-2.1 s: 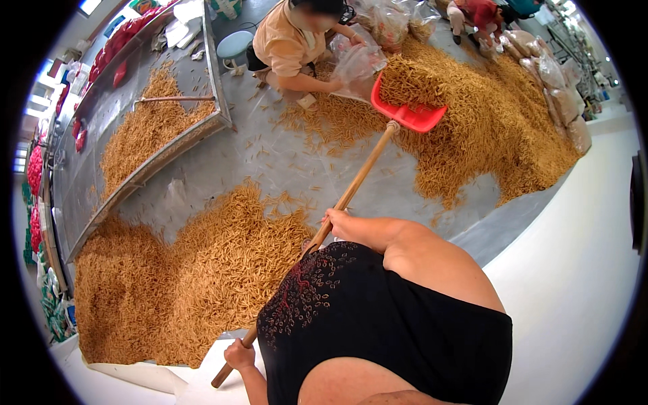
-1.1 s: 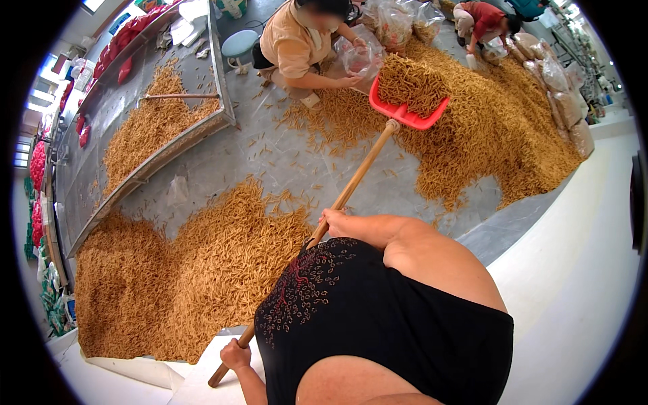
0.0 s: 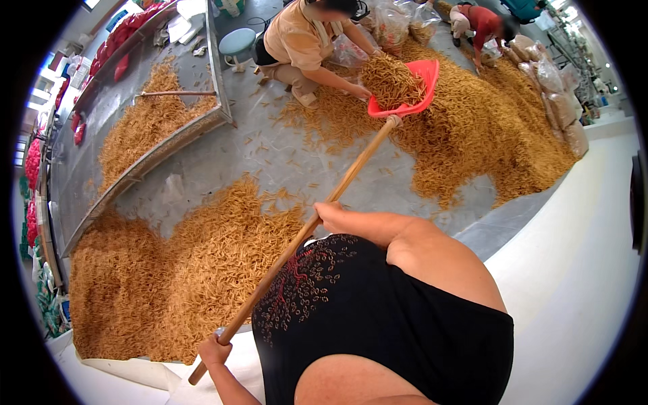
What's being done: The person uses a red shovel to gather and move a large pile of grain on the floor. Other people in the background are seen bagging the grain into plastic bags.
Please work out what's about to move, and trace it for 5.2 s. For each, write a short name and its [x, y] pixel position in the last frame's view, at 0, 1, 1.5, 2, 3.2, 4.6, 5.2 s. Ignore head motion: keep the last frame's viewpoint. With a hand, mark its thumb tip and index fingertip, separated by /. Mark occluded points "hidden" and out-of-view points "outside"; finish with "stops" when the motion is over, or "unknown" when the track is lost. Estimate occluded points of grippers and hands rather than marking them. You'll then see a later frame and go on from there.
red shovel with wooden handle: [338, 190] [324, 163] [252, 229] [259, 175] [334, 177] [347, 165] [320, 196]
left hand: [226, 343]/[220, 342] [224, 330]/[220, 325] [118, 366]/[120, 370] [80, 294]/[79, 291] [193, 314]/[193, 316] [210, 297]/[210, 302] [149, 315]/[153, 322]
right hand: [314, 205]/[319, 206] [301, 181]/[309, 182] [229, 242]/[232, 246] [235, 191]/[237, 194] [309, 193]/[311, 194] [331, 174]/[332, 175] [292, 204]/[293, 205]

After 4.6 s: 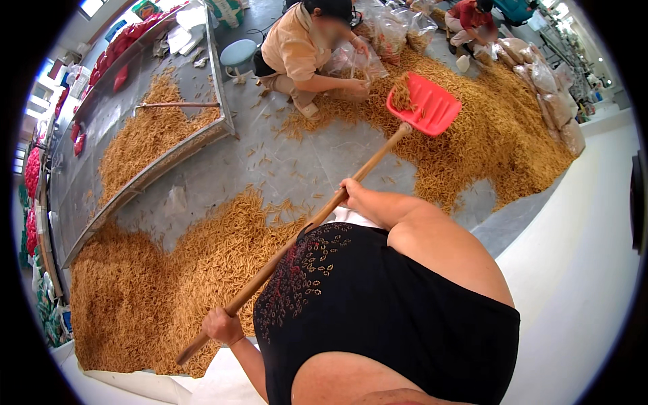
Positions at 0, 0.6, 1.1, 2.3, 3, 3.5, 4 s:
red shovel with wooden handle: [357, 176] [333, 207] [325, 183] [346, 189] [338, 211] [343, 213] [353, 197]
left hand: [222, 309]/[222, 313] [163, 328]/[167, 336] [200, 350]/[204, 357] [274, 360]/[268, 362] [226, 315]/[221, 317] [237, 313]/[228, 311] [225, 323]/[222, 323]
right hand: [339, 185]/[340, 186] [302, 215]/[303, 216] [295, 199]/[295, 200] [329, 208]/[331, 210] [341, 200]/[342, 202] [369, 202]/[370, 208] [349, 190]/[351, 201]

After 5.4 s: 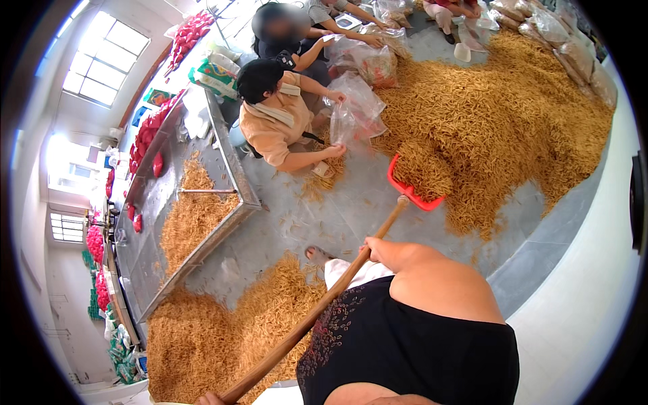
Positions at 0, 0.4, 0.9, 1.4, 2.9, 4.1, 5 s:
red shovel with wooden handle: [356, 264] [358, 261] [355, 261] [346, 266] [345, 277] [293, 292] [300, 284]
left hand: [225, 400]/[214, 397] [221, 401]/[216, 401] [217, 394]/[213, 395] [204, 395]/[202, 395] outside [224, 393]/[221, 392] [166, 392]/[167, 394]
right hand: [364, 241]/[363, 244] [363, 238]/[361, 241] [363, 239]/[362, 241] [359, 241]/[359, 243] [341, 280]/[344, 280] [313, 252]/[321, 252] [310, 280]/[313, 281]

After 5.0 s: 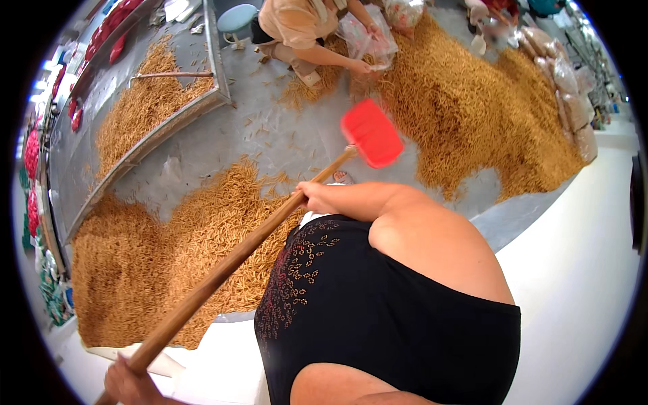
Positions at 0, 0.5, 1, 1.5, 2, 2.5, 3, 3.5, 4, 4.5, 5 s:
red shovel with wooden handle: [316, 180] [353, 138] [334, 167] [324, 192] [324, 207] [314, 195] [314, 191] [306, 220] [318, 214] [319, 178] [309, 199]
left hand: [119, 360]/[121, 363] [160, 236]/[162, 250] [180, 280]/[183, 288] [189, 304]/[193, 312] [208, 324]/[207, 327] [208, 323]/[206, 322] [213, 318]/[210, 316] [145, 330]/[143, 330] [123, 333]/[122, 332] [233, 239]/[224, 230] [165, 307]/[146, 308]
right hand: [297, 186]/[297, 188] [348, 136]/[349, 137] [339, 154]/[341, 155] [340, 171]/[341, 172] [337, 182]/[345, 181] [330, 165]/[344, 159] [334, 155]/[350, 149] [327, 182]/[327, 184] [327, 178]/[325, 181] [334, 153]/[336, 152] [338, 164]/[337, 165]

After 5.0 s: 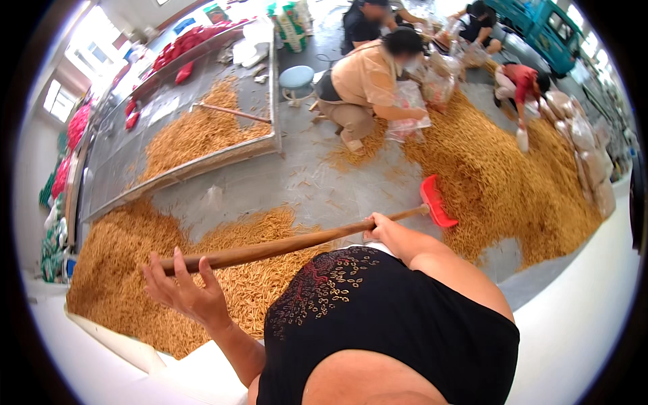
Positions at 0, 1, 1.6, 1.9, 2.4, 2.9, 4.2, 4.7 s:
red shovel with wooden handle: [342, 231] [358, 238] [371, 234] [366, 242] [364, 252] [359, 250] [366, 238] [359, 248]
left hand: [200, 258]/[180, 252] [160, 270]/[167, 269] [210, 284]/[202, 285] [210, 288]/[203, 291] [200, 307]/[195, 307] [208, 324]/[199, 326] [212, 312]/[209, 314] [208, 334]/[205, 335]
right hand: [368, 218]/[368, 219] [366, 224]/[366, 224] [374, 228]/[374, 230] [373, 236]/[371, 240] [367, 247]/[366, 250] [368, 240]/[367, 243] [372, 228]/[370, 231] [367, 235]/[367, 237]

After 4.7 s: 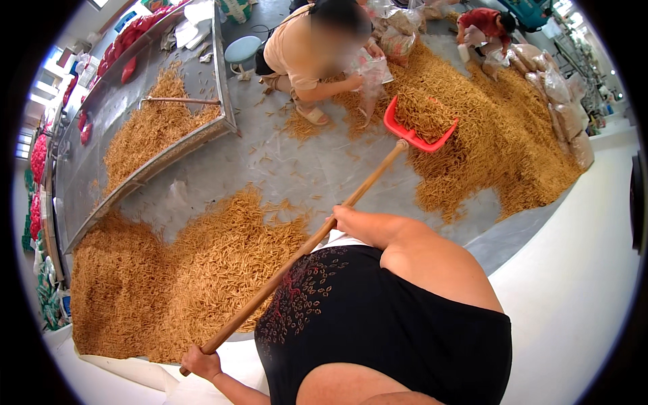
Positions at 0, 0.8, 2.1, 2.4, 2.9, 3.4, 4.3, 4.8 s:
red shovel with wooden handle: [328, 226] [337, 211] [275, 212] [288, 221] [338, 219] [352, 235] [323, 226] [323, 220]
left hand: [203, 349]/[201, 351] [218, 364]/[214, 361] [183, 340]/[180, 339] [150, 335]/[150, 336] [89, 319]/[67, 320] [190, 309]/[192, 319] [169, 347]/[168, 353] [191, 357]/[189, 360]
right hand: [334, 208]/[336, 209] [320, 223]/[330, 223] [281, 191]/[296, 189] [296, 200]/[298, 205] [302, 223]/[300, 226] [346, 228]/[348, 229] [299, 234]/[302, 235] [304, 234]/[312, 233]

